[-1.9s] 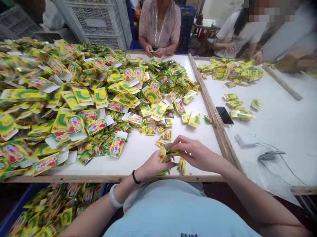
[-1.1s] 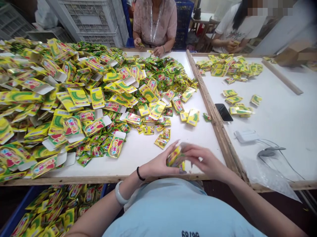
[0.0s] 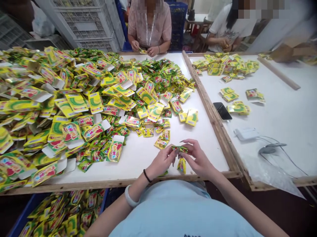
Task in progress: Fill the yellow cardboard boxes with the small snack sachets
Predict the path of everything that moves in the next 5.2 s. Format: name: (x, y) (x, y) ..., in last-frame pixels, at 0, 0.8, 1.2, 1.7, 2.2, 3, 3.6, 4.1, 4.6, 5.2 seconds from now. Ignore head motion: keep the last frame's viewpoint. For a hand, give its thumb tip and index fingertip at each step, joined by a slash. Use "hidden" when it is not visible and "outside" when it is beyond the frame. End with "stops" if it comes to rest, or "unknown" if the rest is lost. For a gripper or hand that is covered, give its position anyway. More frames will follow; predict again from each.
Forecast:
yellow cardboard box: hidden hidden hidden hidden hidden hidden (153, 111) (165, 148) (158, 149) (162, 159)
green snack sachet: (181, 149) (164, 145) (163, 145) (168, 151) (171, 151) (176, 149) (191, 151) (173, 177) (169, 152) hidden
yellow snack sachet: (182, 165) (181, 163) (182, 155) (172, 155) (171, 155) (173, 152) (186, 152) (171, 174) (167, 152) hidden
left hand: (178, 150)/(179, 156) (163, 139)/(166, 144) (165, 145)/(162, 140) (172, 154)/(173, 147) (168, 148)/(169, 143) (170, 150)/(164, 134) (162, 118)/(158, 106) (169, 170)/(169, 141) (173, 164)/(169, 156) (169, 173)/(171, 150)
right hand: (183, 154)/(181, 144) (181, 165)/(190, 167) (184, 158)/(189, 158) (176, 153)/(178, 157) (172, 148)/(175, 152) (172, 148)/(166, 152) (186, 150)/(182, 151) (170, 169)/(167, 169) (172, 150)/(170, 146) (171, 162)/(165, 165)

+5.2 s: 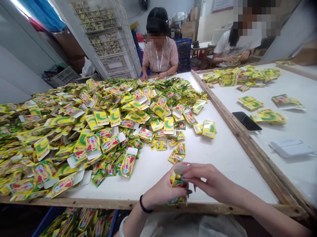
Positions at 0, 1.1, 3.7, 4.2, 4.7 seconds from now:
yellow cardboard box: (178, 179) (212, 108) stops
green snack sachet: hidden (176, 167) hidden hidden (176, 146)
yellow snack sachet: (180, 149) (189, 156) hidden hidden (183, 147)
left hand: (189, 194)/(188, 165) (180, 172)/(176, 162) unknown
right hand: (190, 178)/(183, 182) (194, 157)/(189, 157) unknown

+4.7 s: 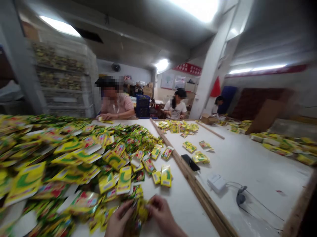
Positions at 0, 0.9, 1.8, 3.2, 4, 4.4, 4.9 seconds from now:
yellow cardboard box: hidden hidden outside (188, 147) (195, 141) stops
yellow cardboard box: (83, 205) (83, 205) (83, 205) (83, 205) (122, 209) (115, 224) (115, 224)
green snack sachet: (134, 212) (139, 219) (149, 225) hidden hidden hidden hidden
yellow snack sachet: (142, 211) (141, 223) (149, 228) hidden hidden hidden hidden
left hand: (134, 205)/(134, 201) (142, 220)/(129, 188) outside outside/(55, 222) outside/(122, 225) (101, 216)/(101, 207) (144, 199)/(148, 190)
right hand: (147, 205)/(151, 207) (143, 216)/(140, 209) (148, 228)/(144, 223) (162, 192)/(157, 184) (155, 204)/(156, 202) (166, 190)/(167, 184) (162, 201)/(164, 191)

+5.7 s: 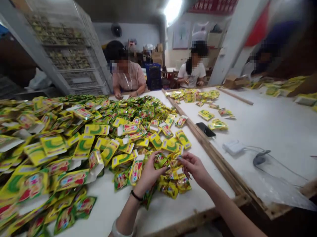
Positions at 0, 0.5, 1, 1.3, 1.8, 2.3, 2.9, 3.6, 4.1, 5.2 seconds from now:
yellow cardboard box: (136, 170) (136, 170) (139, 171) (140, 171) (136, 198) (151, 207) (152, 217) (157, 226) (199, 137) (200, 132)
yellow cardboard box: (123, 159) (123, 159) (123, 159) (123, 159) (123, 159) (123, 159) (123, 159) (123, 159) (123, 159) (130, 161)
bunch of snack sachets: (168, 160) (159, 172) (161, 177) (174, 173) (169, 174) (160, 201) (160, 210) hidden hidden hidden
bunch of snack sachets: hidden hidden hidden hidden hidden hidden hidden hidden (148, 190) (170, 182)
left hand: (168, 166)/(163, 152) (159, 177)/(150, 165) (145, 172)/(151, 166) (143, 171)/(132, 161) (137, 188)/(140, 179) (168, 217)/(166, 200) outside/(171, 206) outside/(175, 198) (152, 202)/(149, 182) (138, 167)/(139, 157)
right hand: (180, 159)/(182, 160) (166, 173)/(170, 174) (164, 185)/(161, 182) (174, 177)/(173, 174) (169, 176)/(167, 172) (164, 202)/(153, 206) (169, 211)/(164, 215) (173, 223)/(167, 223) (185, 167)/(183, 153) (171, 185)/(172, 188)

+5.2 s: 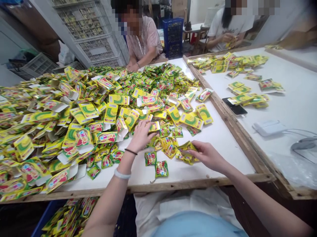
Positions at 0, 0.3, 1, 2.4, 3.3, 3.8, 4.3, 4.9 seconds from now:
yellow cardboard box: (150, 127) (145, 119) (175, 167) (241, 90) (241, 90) (241, 90) (241, 90) hidden
yellow cardboard box: hidden hidden hidden hidden (133, 131) (173, 165) (180, 177) (251, 92)
bunch of snack sachets: (187, 149) (193, 146) (182, 162) hidden hidden hidden hidden hidden
bunch of snack sachets: hidden hidden hidden (179, 160) (191, 146) (176, 156) hidden hidden
left hand: (156, 134)/(157, 125) (153, 132)/(153, 126) (188, 178)/(186, 164) (173, 155)/(172, 158) (144, 132)/(145, 128) (186, 174)/(182, 166) (191, 196)/(191, 164) (154, 159)/(151, 158)
right hand: (188, 152)/(188, 155) (194, 149)/(191, 147) (187, 167)/(179, 165) (179, 163)/(179, 163) (191, 148)/(188, 146) (183, 162)/(173, 163) (188, 183)/(182, 186) (181, 131)/(185, 129)

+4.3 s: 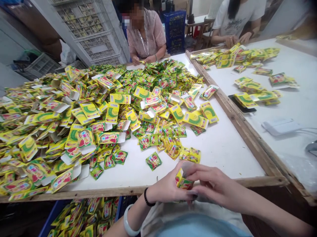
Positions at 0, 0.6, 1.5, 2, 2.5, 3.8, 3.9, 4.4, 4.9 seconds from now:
yellow cardboard box: (184, 180) (262, 88) stops
yellow cardboard box: (133, 120) (133, 120) (133, 120) (130, 117) (168, 149) (176, 184) (177, 183) (173, 183) (173, 180)
green snack sachet: (154, 161) (154, 160) (174, 154) (205, 149) (189, 166) (187, 157) (187, 157) (185, 164) (182, 150)
left hand: (197, 202)/(196, 168) (157, 161)/(154, 159) (167, 150)/(171, 146) (130, 126)/(133, 119) (158, 147)/(159, 151) (177, 169)/(181, 164) (178, 167)/(182, 164) (177, 173)/(177, 162) (184, 175)/(182, 173)
right hand: (194, 189)/(188, 193) (185, 131)/(189, 128) (172, 148)/(168, 142) (204, 140)/(202, 135) (183, 155)/(179, 147) (188, 158)/(187, 145) (190, 160)/(189, 150) (193, 167)/(184, 164) (186, 152)/(188, 148)

